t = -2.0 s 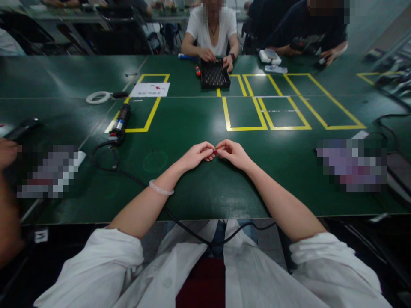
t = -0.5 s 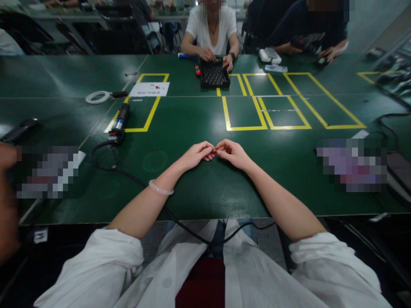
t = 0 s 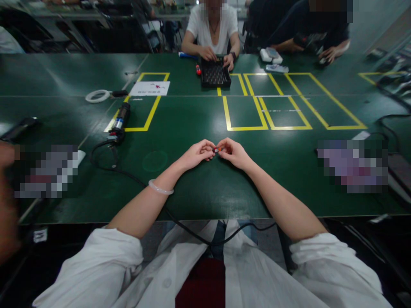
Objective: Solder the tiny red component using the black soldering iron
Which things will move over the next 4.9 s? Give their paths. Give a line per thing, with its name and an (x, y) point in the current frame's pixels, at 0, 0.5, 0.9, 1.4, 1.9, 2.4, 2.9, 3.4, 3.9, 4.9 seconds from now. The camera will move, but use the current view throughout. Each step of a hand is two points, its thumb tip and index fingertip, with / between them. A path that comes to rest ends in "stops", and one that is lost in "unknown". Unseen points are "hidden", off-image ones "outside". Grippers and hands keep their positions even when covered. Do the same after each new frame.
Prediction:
black corded soldering tool with blue label: (121, 120) (121, 120) (121, 120) (120, 120) (146, 121) (213, 134) stops
left hand: (214, 154)/(215, 149) (214, 154)/(213, 150) (181, 132)/(181, 126) (126, 142)/(113, 130) (156, 141)/(147, 129) (211, 156)/(211, 139) (212, 158)/(213, 141) (214, 158)/(212, 139) (216, 153)/(212, 140) (216, 154)/(212, 138)
right hand: (218, 154)/(218, 149) (217, 155)/(218, 150) (219, 152)/(219, 148) (219, 153)/(218, 149) (219, 153)/(219, 146) (222, 151)/(225, 148) (218, 155)/(219, 154) (218, 153)/(215, 153) (218, 153)/(215, 152) (227, 151)/(224, 152)

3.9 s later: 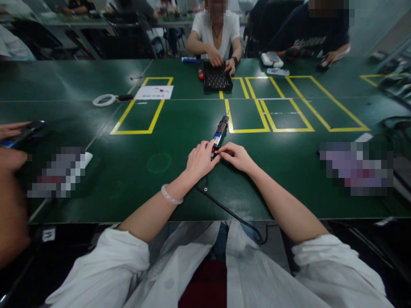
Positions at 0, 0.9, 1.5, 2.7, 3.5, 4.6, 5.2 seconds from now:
black corded soldering tool with blue label: (219, 138) (219, 137) (208, 135) (134, 121) stops
tiny red component: (216, 153) (217, 153) (204, 151) (139, 133) (139, 134) hidden (218, 152)
left hand: (218, 155)/(214, 142) (219, 156)/(215, 140) (206, 153)/(204, 138) (143, 135)/(132, 127) (143, 138)/(136, 131) (221, 150)/(224, 142) (219, 152)/(217, 151)
right hand: (221, 154)/(218, 154) (229, 153)/(226, 154) (230, 151)/(227, 154) (230, 149)/(227, 152) (230, 149)/(227, 151) (222, 148)/(221, 148) (219, 155)/(220, 150)

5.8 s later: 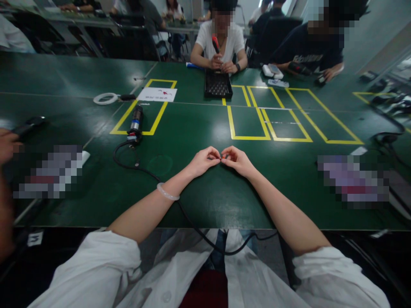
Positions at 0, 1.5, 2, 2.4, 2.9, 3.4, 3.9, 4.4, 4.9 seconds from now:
black corded soldering tool with blue label: (136, 123) (137, 122) (177, 131) (216, 144) (218, 145) (219, 146) (219, 145) (208, 140) (147, 127)
tiny red component: (221, 158) (219, 158) (219, 159) (221, 159) (218, 160) (217, 160) (216, 160) (200, 155) (143, 142)
left hand: (221, 162)/(219, 158) (145, 141)/(134, 133) (184, 149)/(175, 138) (212, 166)/(210, 149) (213, 167)/(213, 150) (215, 167)/(214, 149) (218, 163)/(213, 148) (201, 158)/(198, 141) (147, 144)/(136, 132)

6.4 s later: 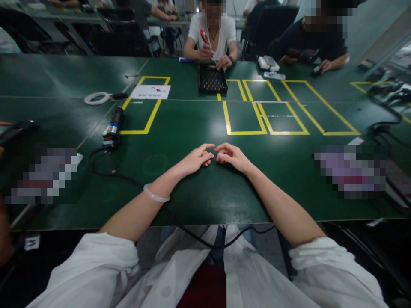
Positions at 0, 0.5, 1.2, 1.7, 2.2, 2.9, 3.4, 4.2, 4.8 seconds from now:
tiny red component: (163, 144) (215, 158) stops
left hand: (213, 154)/(216, 147) (216, 158)/(219, 150) (219, 160)/(223, 145) (215, 158)/(215, 156) (215, 160)/(213, 155) (214, 160)/(213, 156) (213, 155)/(214, 155) (215, 158)/(213, 156) (176, 142)/(175, 136)

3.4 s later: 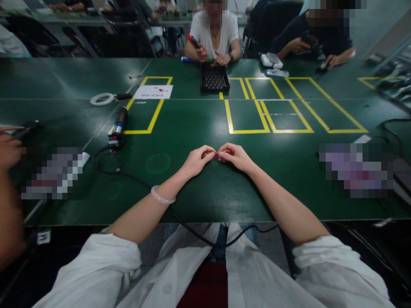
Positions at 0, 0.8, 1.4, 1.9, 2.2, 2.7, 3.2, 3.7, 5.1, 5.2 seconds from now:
black corded soldering tool with blue label: (119, 127) (119, 127) (119, 127) (118, 124) (123, 127) (170, 133) (213, 137) stops
left hand: (215, 154)/(216, 154) (217, 156)/(215, 154) (179, 141)/(178, 135) (131, 137)/(115, 135) (134, 145)/(121, 136) (178, 152)/(170, 138) (218, 160)/(211, 139) stops

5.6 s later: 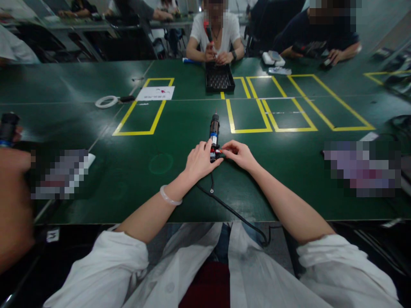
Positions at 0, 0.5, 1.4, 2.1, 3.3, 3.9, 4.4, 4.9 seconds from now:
black corded soldering tool with blue label: (214, 138) (214, 137) (213, 137) (161, 131) (124, 124) stops
tiny red component: (218, 151) (218, 152) (217, 153) (163, 145) (169, 123) (219, 151) stops
left hand: (221, 159)/(212, 141) (221, 159)/(212, 141) (216, 159)/(213, 139) (166, 149)/(158, 132) (168, 123)/(166, 121) (219, 146)/(219, 147) (222, 155)/(220, 150) (223, 154)/(220, 150)

